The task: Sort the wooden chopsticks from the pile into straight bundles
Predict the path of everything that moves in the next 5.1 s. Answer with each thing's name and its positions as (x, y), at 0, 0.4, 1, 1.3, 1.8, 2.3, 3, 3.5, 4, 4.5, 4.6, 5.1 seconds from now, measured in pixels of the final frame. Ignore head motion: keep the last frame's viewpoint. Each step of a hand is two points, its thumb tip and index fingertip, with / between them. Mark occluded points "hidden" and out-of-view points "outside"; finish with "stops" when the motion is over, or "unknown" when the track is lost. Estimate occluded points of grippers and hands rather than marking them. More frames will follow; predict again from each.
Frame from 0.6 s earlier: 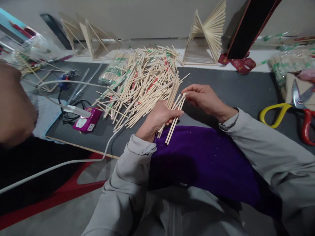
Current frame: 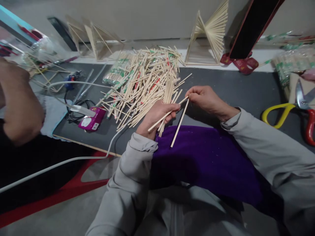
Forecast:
bundle of wooden chopsticks: (166, 105) (158, 102) (171, 109) (170, 108) (169, 107) (174, 107) (165, 102) (158, 102) (150, 99) (148, 100) (148, 100) (153, 100)
single wooden chopstick: (180, 123) (182, 127) (174, 121) (174, 119) (173, 116) (177, 117) (173, 106) hidden hidden hidden hidden hidden
left hand: (182, 107)/(177, 113) (173, 99)/(172, 106) (187, 111)/(182, 112) (187, 109)/(182, 112) (186, 107)/(181, 111) (187, 107)/(183, 108) (178, 98)/(180, 101) (173, 96)/(167, 99) (162, 87)/(158, 94) (158, 86)/(156, 91) (158, 86)/(155, 92) (165, 89)/(160, 94)
right hand: (190, 98)/(186, 100) (185, 100)/(183, 101) (188, 99)/(188, 103) (188, 97)/(185, 100) (188, 98)/(187, 97) (187, 96)/(190, 94) (189, 91)/(191, 93) (183, 108)/(181, 108) (176, 113)/(177, 116) (169, 123)/(166, 126) (166, 123)/(166, 126) (185, 88)/(187, 85)

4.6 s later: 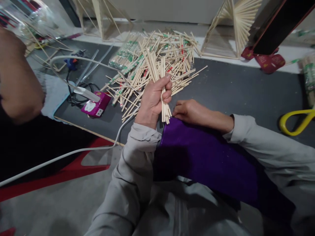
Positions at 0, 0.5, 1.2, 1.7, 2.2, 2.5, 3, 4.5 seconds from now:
bundle of wooden chopsticks: (160, 88) (166, 88) (168, 90) (161, 85) (160, 83) (164, 82) (166, 75) (163, 85)
single wooden chopstick: hidden hidden (192, 68) (194, 64) (173, 81) (179, 86) (182, 85) (177, 90)
left hand: (174, 73)/(170, 80) (181, 77)/(175, 83) (180, 82)/(177, 84) (171, 70)/(170, 73) (177, 71)/(174, 77) (182, 72)/(176, 77) (188, 76)/(182, 78) (180, 75)/(178, 78)
right hand: (175, 116)/(174, 119) (201, 80)/(204, 77) (210, 60)/(215, 58) (214, 64)/(217, 65) (187, 102)/(188, 105) (188, 108)/(186, 111) (190, 108)/(187, 112) (187, 111)/(184, 117)

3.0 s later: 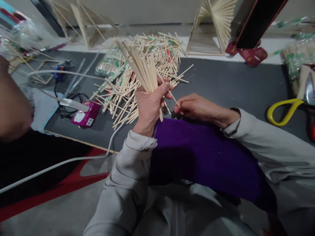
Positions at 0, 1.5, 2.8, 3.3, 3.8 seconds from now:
bundle of wooden chopsticks: (149, 81) (149, 90) (160, 95) (166, 100) (171, 102)
single wooden chopstick: (167, 89) (163, 94) (168, 103) (175, 106) (177, 110)
left hand: (171, 80)/(166, 82) (164, 79)/(163, 82) (175, 90)/(174, 93) (184, 103)/(177, 101) (187, 106)/(180, 106)
right hand: (179, 110)/(176, 114) (175, 114)/(172, 120) (181, 104)/(183, 106) (187, 85)/(189, 90) (186, 92)/(183, 93)

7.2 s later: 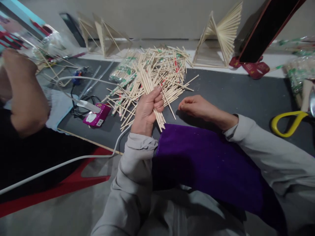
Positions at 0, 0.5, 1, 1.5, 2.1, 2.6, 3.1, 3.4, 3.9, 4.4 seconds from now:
bundle of wooden chopsticks: (153, 98) (154, 98) (144, 97) (159, 100) (166, 100) (167, 100) (165, 97) (165, 97) (165, 97) (167, 101)
single wooden chopstick: (167, 102) (171, 88) hidden hidden hidden hidden hidden hidden hidden hidden
single wooden chopstick: hidden hidden hidden hidden (182, 79) (176, 98) (178, 101) (179, 102) (178, 101) (179, 103)
left hand: (164, 83)/(158, 93) (166, 83)/(163, 89) (151, 81)/(154, 86) (168, 84)/(166, 91) (178, 87)/(178, 92) (180, 90)/(175, 94) (186, 93)/(177, 98) (187, 92)/(178, 98) (183, 92)/(176, 97) (183, 97)/(177, 99)
right hand: (180, 107)/(180, 111) (181, 108)/(185, 113) (177, 117)/(186, 123) (166, 85)/(166, 85) (179, 89)/(183, 88) (184, 117)/(183, 118) (189, 121)/(183, 125) (189, 122)/(184, 125) (184, 119)/(183, 124) (186, 120)/(189, 126)

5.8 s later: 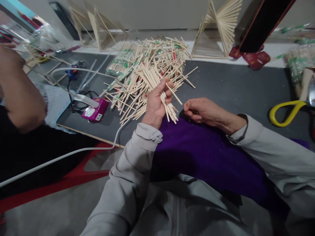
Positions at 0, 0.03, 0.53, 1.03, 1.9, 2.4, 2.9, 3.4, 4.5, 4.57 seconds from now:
bundle of wooden chopsticks: (159, 92) (157, 91) (171, 100) (173, 101) (179, 98) (179, 98) (178, 99) (189, 95) (176, 87) (176, 87)
left hand: (168, 76)/(169, 81) (167, 75)/(168, 80) (181, 88)/(177, 94) (186, 93)/(182, 98) (186, 96)/(190, 95) (186, 97)/(190, 96) (187, 97)/(190, 96) (204, 92)/(204, 87) (193, 90)/(188, 88) (194, 90)/(189, 87)
right hand: (185, 109)/(186, 111) (185, 109)/(187, 111) (186, 103)/(184, 104) (184, 113)/(178, 114) unknown

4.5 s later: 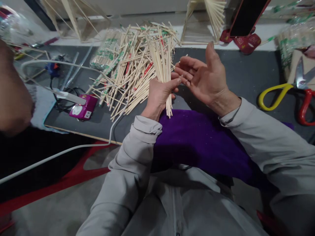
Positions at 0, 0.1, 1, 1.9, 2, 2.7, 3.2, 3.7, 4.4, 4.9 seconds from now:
bundle of wooden chopsticks: (164, 77) (164, 77) (176, 78) (165, 84) (166, 84) (170, 87) (171, 84) (166, 77) (151, 84) (130, 75)
left hand: (181, 80)/(176, 78) (182, 80)/(177, 77) (185, 83)/(184, 81) (179, 78)/(176, 80) (178, 79)/(175, 80) (181, 79)/(183, 78) (181, 81)/(185, 78) (173, 69)/(175, 72) (161, 75)/(161, 77) (134, 54)/(140, 61)

